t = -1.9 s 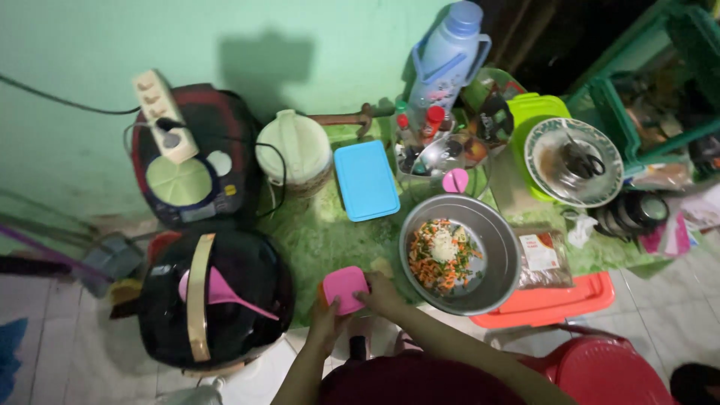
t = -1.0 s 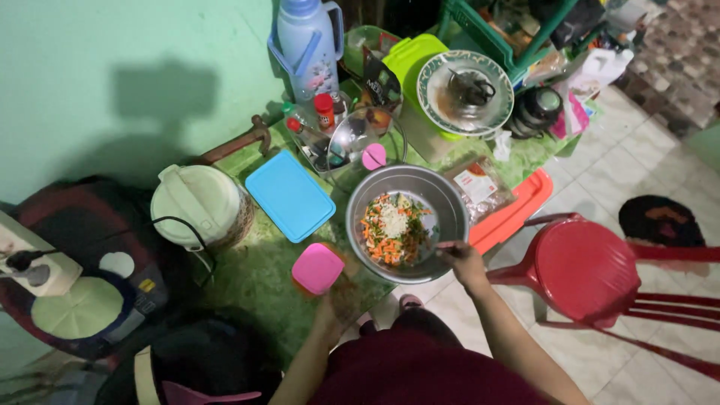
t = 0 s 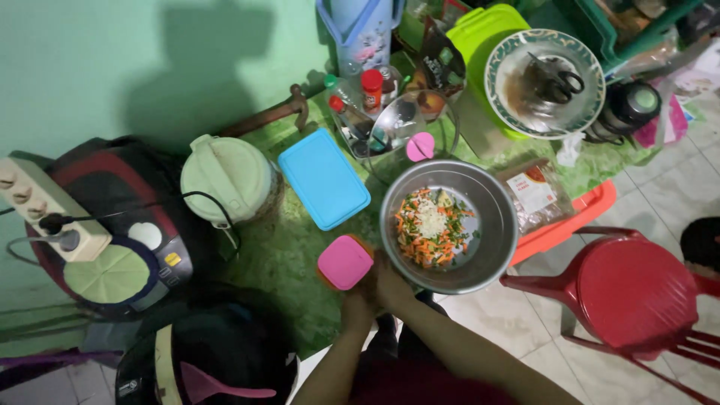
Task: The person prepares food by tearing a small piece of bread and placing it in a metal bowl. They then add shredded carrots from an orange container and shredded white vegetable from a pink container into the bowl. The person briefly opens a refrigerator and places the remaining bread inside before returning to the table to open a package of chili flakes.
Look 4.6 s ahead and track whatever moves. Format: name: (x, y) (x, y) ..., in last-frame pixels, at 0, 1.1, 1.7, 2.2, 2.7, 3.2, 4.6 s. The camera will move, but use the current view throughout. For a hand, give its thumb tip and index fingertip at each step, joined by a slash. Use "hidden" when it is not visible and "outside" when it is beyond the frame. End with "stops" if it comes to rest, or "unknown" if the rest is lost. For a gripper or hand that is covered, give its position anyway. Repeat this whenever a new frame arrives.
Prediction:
bread in small clear plastic bag: hidden (389, 307) outside outside hidden hidden hidden
left hand: (377, 292)/(368, 280) (360, 295)/(355, 300) outside outside unknown
right hand: (366, 294)/(377, 252) (396, 316)/(397, 304) outside outside unknown

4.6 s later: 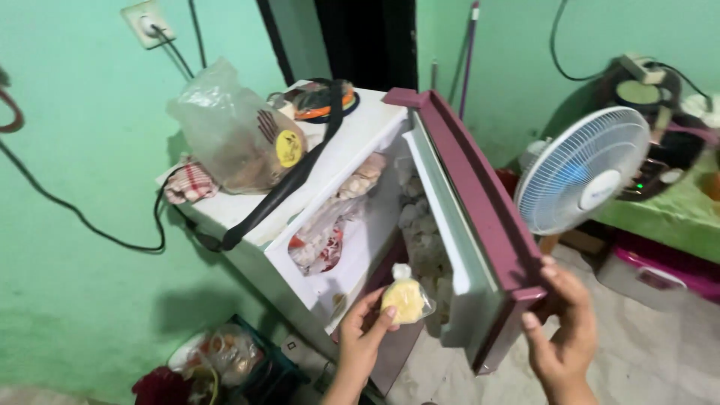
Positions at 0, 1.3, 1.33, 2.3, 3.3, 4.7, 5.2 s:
mauve upper refrigerator door: (472, 225) (531, 223) (531, 223) (516, 243) (410, 211) hidden hidden
left hand: (390, 310)/(388, 290) (370, 235)/(360, 227) (370, 233)/(360, 225) (409, 310)/(397, 279) (345, 337)/(334, 305) outside outside
right hand: (522, 309)/(548, 275) (367, 200)/(370, 191) (367, 199)/(371, 191) (601, 299)/(629, 287) (351, 282)/(352, 250) outside outside

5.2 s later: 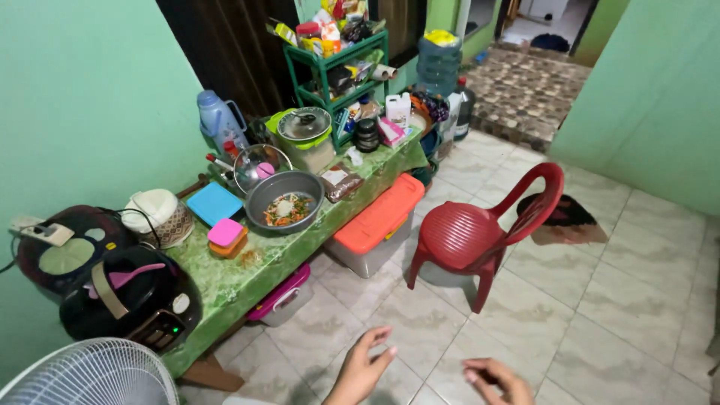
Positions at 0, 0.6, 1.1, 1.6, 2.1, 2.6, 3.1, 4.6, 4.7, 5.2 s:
bag of chili flakes: (339, 181) (339, 181) (339, 181) (339, 181) (334, 186) (335, 178) (357, 133) (380, 124) (380, 129) (369, 116)
left hand: (394, 354)/(388, 332) (312, 295)/(310, 280) (323, 236)/(322, 228) (320, 206)/(317, 206) (310, 177)/(309, 175) (312, 177)/(312, 176) (347, 157)/(348, 151) (355, 144)/(362, 134) (357, 133)/(358, 122) (373, 114)/(372, 105)
right hand: (469, 375)/(470, 367) (386, 305)/(388, 299) (379, 224)/(379, 222) (355, 186)/(359, 180) (343, 187)/(355, 177) (339, 178)/(349, 178) (374, 125)/(382, 120) (392, 102)/(399, 102) (388, 104)/(395, 104) (380, 114)/(387, 107)

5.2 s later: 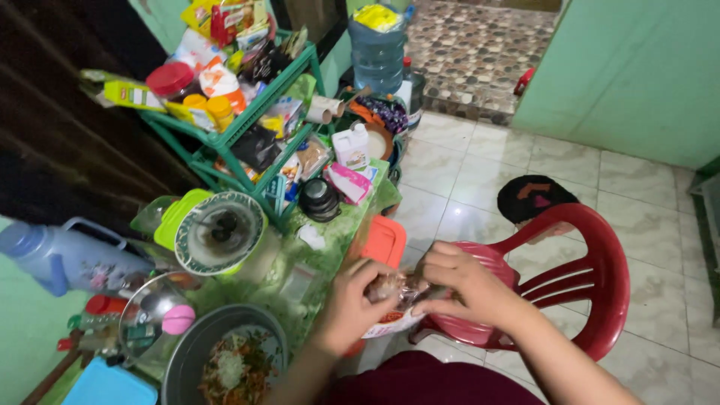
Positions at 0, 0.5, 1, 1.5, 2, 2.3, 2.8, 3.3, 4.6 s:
bag of chili flakes: (390, 301) (391, 263) (369, 272) (364, 272) (378, 268) (374, 277) (366, 269) (401, 275) (378, 287)
left hand: (396, 292)/(390, 273) (388, 293)/(382, 282) (361, 292)/(348, 287) (351, 252)/(335, 259) (376, 246)/(356, 251) (366, 241)/(350, 249) (330, 220)/(335, 212) (345, 254)/(395, 256) (361, 268)/(384, 281)
right hand: (417, 307)/(428, 286) (409, 281)/(419, 262) (432, 256)/(439, 241) (387, 301)/(388, 271) (383, 299)/(391, 284) (377, 311)/(390, 303) (433, 316)/(442, 307) (434, 227)/(437, 237) (397, 322)/(403, 316)

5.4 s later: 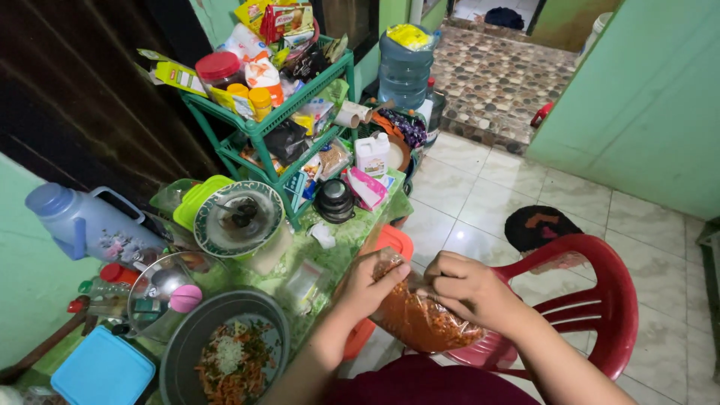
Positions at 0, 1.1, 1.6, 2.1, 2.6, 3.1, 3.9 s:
bag of chili flakes: (419, 312) (387, 278) (376, 254) (359, 264) (365, 273) (384, 291) (399, 294)
left hand: (406, 269)/(403, 268) (322, 239)/(328, 238) (309, 217)/(327, 220) (301, 224)/(319, 227) (322, 225)/(340, 229) (351, 226)/(375, 237) (375, 236)/(398, 248)
right hand: (430, 298)/(446, 293) (511, 271)/(478, 266) (457, 259)/(452, 251) (455, 249)/(455, 234) (464, 300)/(466, 274) (480, 331)/(468, 312) (472, 304)/(483, 311)

